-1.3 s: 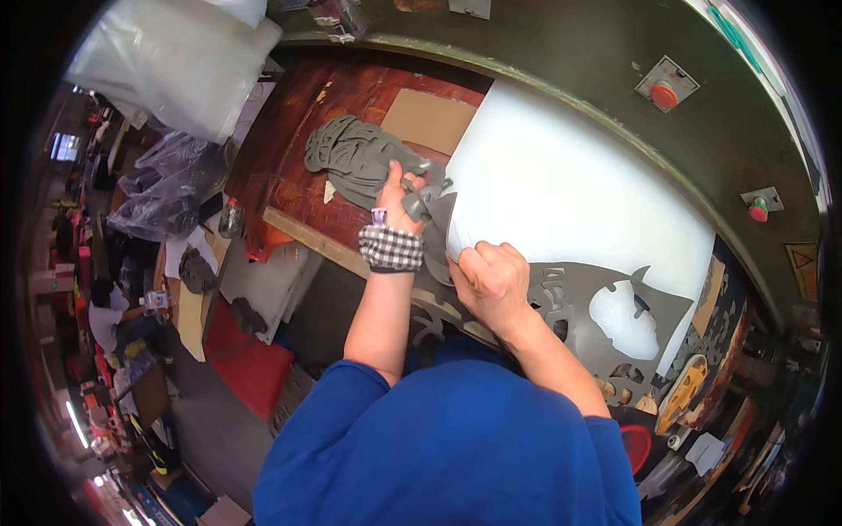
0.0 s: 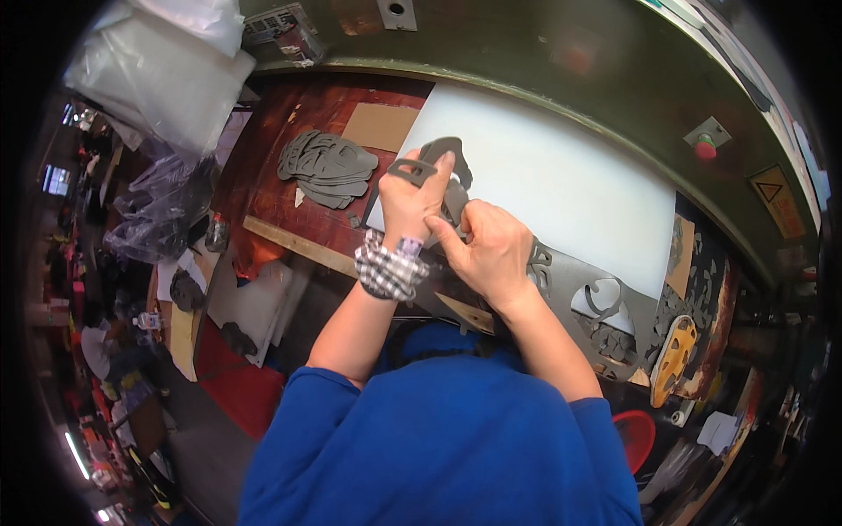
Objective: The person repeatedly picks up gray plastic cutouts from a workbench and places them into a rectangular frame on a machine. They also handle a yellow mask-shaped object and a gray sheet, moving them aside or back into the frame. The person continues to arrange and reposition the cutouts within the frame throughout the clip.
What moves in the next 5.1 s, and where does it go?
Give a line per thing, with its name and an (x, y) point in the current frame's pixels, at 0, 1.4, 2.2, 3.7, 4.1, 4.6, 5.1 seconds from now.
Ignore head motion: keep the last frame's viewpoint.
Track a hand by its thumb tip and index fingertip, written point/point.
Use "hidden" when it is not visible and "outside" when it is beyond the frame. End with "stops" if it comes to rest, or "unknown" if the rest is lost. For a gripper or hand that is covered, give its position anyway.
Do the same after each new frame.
gray plastic cutout: (437, 168) (363, 123) (567, 266) (476, 112) (456, 123) (415, 124) (396, 133)
perforated gray scrap sheet: (559, 289) (529, 285) (546, 293) stops
left hand: (449, 154)/(445, 159) (320, 110)/(346, 89) (552, 262)/(558, 240) (447, 46)/(480, 43) (411, 51)/(442, 42) (326, 69)/(356, 46) (311, 93)/(335, 71)
right hand: (444, 218)/(473, 240) (556, 310)/(559, 317) (592, 291)/(585, 276) (495, 194)/(479, 184) (495, 206)/(488, 196) (493, 230)/(470, 219) (481, 229)/(465, 236)

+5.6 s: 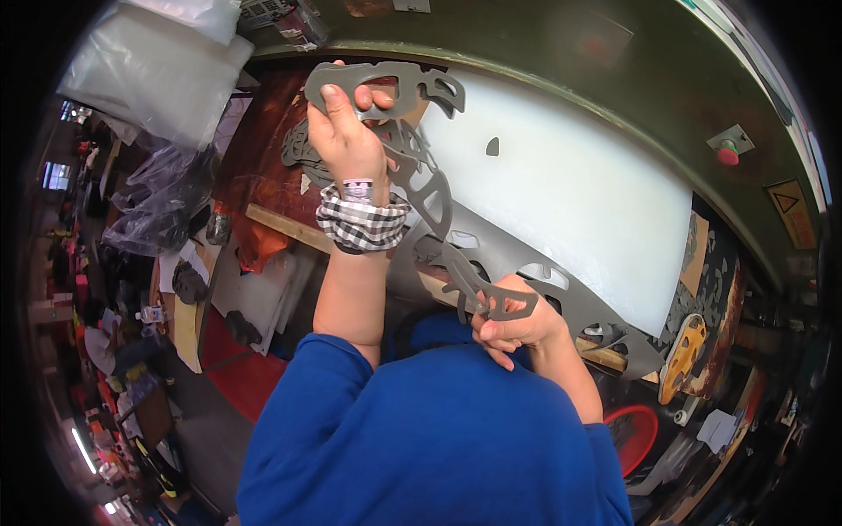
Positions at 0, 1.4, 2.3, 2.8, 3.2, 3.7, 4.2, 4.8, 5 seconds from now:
gray plastic cutout: (401, 131) (334, 141) hidden hidden hidden hidden hidden hidden hidden
perforated gray scrap sheet: (526, 279) (534, 309) (457, 303) (281, 373) (305, 480) (363, 460) stops
large gray plastic sheet: hidden hidden hidden (478, 523) (478, 523) (478, 523) (478, 523) (500, 471) (497, 468)
left hand: (324, 84)/(345, 66) (381, 159)/(374, 134) (340, 361)/(344, 353) (263, 477)/(262, 472) outside (436, 447)/(434, 440) (420, 461)/(418, 456) (482, 409)/(486, 399) (488, 416)/(491, 399)
right hand: (479, 333)/(499, 329) (636, 369)/(626, 376) (565, 338)/(582, 339) (219, 346)/(225, 326) outside (331, 430)/(331, 426) (343, 440)/(344, 437) (433, 456)/(450, 449) (430, 456)/(443, 447)

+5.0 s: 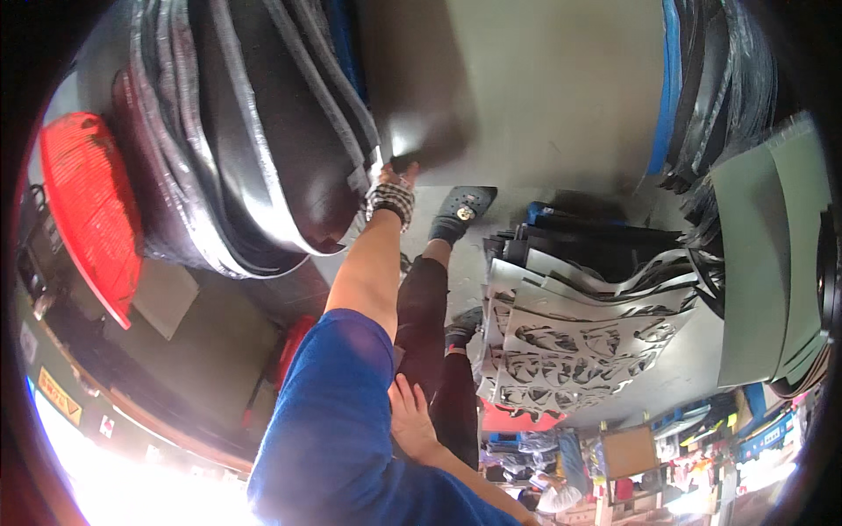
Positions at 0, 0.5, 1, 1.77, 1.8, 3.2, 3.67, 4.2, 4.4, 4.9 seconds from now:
large gray plastic sheet: (513, 92) (600, 60) outside outside outside (167, 380) (186, 316) (177, 393) (184, 382) (183, 375)
left hand: (413, 167)/(389, 170) (554, 249)/(513, 258) outside outside outside (190, 432)/(189, 431) (237, 452)/(241, 451) (210, 443)/(213, 441) (239, 447)/(242, 447) (203, 436)/(207, 435)
right hand: (367, 432)/(369, 392) (384, 421)/(384, 382) (529, 409)/(544, 392) outside outside (110, 381)/(106, 369) (101, 387)/(96, 376) (96, 376)/(90, 363) (107, 367)/(102, 356) (103, 376)/(92, 361)

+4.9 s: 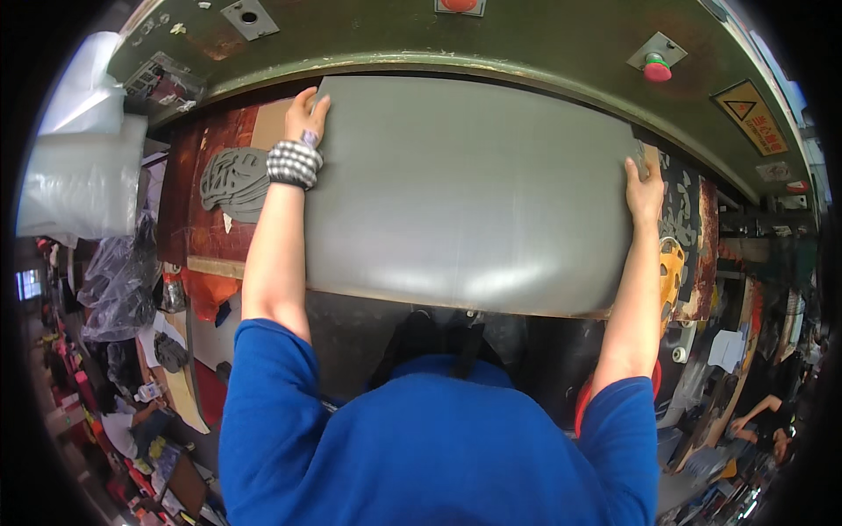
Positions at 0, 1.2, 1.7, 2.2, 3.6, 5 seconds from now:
large gray plastic sheet: (467, 197) (484, 156) (481, 164) stops
yellow mask-shaped cutting die: (671, 274) (666, 275) (654, 299) (640, 288) hidden (376, 136)
white cutting board: hidden (439, 277) (520, 198) (472, 182) (460, 164) (460, 164)
red wooden sliding worktable: (224, 237) (224, 237) (224, 237) (224, 237) (372, 52) (293, 214)
left hand: (323, 106)/(310, 100) (327, 162)/(319, 163) (295, 166)/(287, 162) (317, 178)/(306, 168) (345, 122)/(343, 129) (335, 182)/(332, 171)
right hand: (632, 167)/(648, 171) (646, 294)/(671, 277) (668, 331)/(656, 292) (655, 324)/(634, 274) (654, 78)/(703, 113) (373, 190)/(402, 131)

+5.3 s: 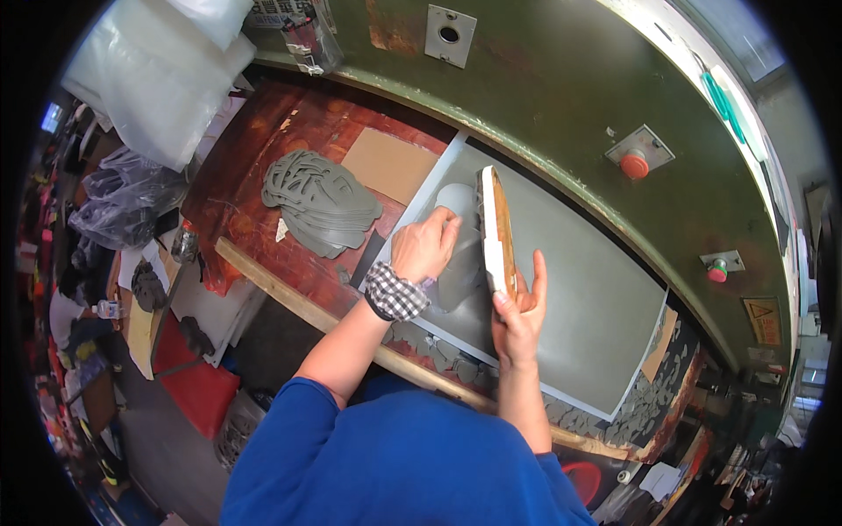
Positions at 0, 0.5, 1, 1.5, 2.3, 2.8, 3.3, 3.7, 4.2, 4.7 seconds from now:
yellow mask-shaped cutting die: (497, 237) (576, 294) (525, 248) (530, 234) (537, 211) (528, 253) (574, 292) (602, 341) (582, 271) (610, 233)
red wooden sliding worktable: (441, 355) (441, 355) (502, 295) (544, 240) (509, 276) (463, 370) (463, 370) (463, 370) (464, 351) (497, 283)
gray plastic cutout: (458, 256) (452, 226) (452, 226) (452, 226) (452, 226) (452, 226) (452, 226) (452, 226) hidden hidden
gray plastic cutout: hidden hidden hidden hidden hidden hidden (506, 292) (437, 275) (478, 183) (478, 183)
left hand: (451, 225)/(444, 224) (419, 240)/(414, 229) (429, 199)/(431, 189) (465, 211)/(465, 211) (456, 244)/(448, 248) (455, 275)/(455, 269) (502, 249)/(496, 253) (420, 226)/(413, 243) (417, 215)/(411, 208) (469, 239)/(474, 233)
right hand: (500, 295)/(537, 252) (547, 342)/(593, 316) (490, 300)/(554, 255) (703, 264)/(728, 304) (589, 318)/(591, 310) (494, 302)/(546, 272) (574, 347)/(599, 312) (585, 397)/(618, 366) (529, 321)/(593, 292) (711, 266)/(737, 295)

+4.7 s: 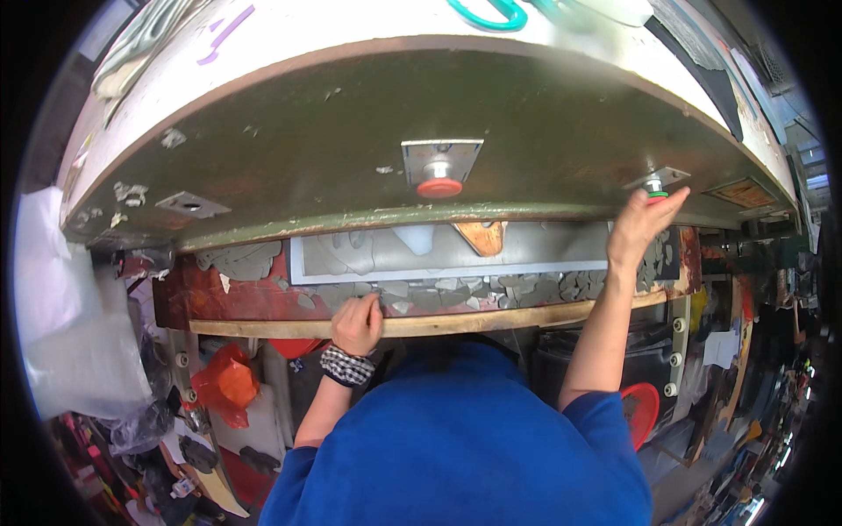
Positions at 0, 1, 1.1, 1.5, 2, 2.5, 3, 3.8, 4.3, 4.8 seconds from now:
yellow mask-shaped cutting die: (482, 237) (482, 237) (482, 237) (475, 247) (511, 317) (614, 331) (645, 378) (571, 315) (569, 226) (569, 226)
red wooden sliding worktable: (434, 300) (491, 249) (487, 257) (497, 303) (459, 394) (459, 394) (459, 394) (478, 383) (452, 325) (454, 248)
gray plastic cutout: hidden hidden hidden hidden (476, 331) (452, 364) (339, 311) (333, 273) stops
left hand: (374, 302)/(374, 295) (364, 269)/(362, 270) (366, 281)/(363, 281) (369, 338)/(366, 337) (455, 326)/(454, 310) (444, 357)/(445, 359) (323, 342)/(302, 331) (494, 385)/(499, 380) (439, 339)/(441, 331) (438, 247)/(439, 239)
right hand: (634, 191)/(683, 198) outside outside (445, 309)/(486, 265) (497, 356)/(537, 293) (614, 355)/(626, 313) (660, 387)/(644, 357) (531, 340)/(572, 299) (619, 227)/(641, 210) (622, 162)/(675, 171)

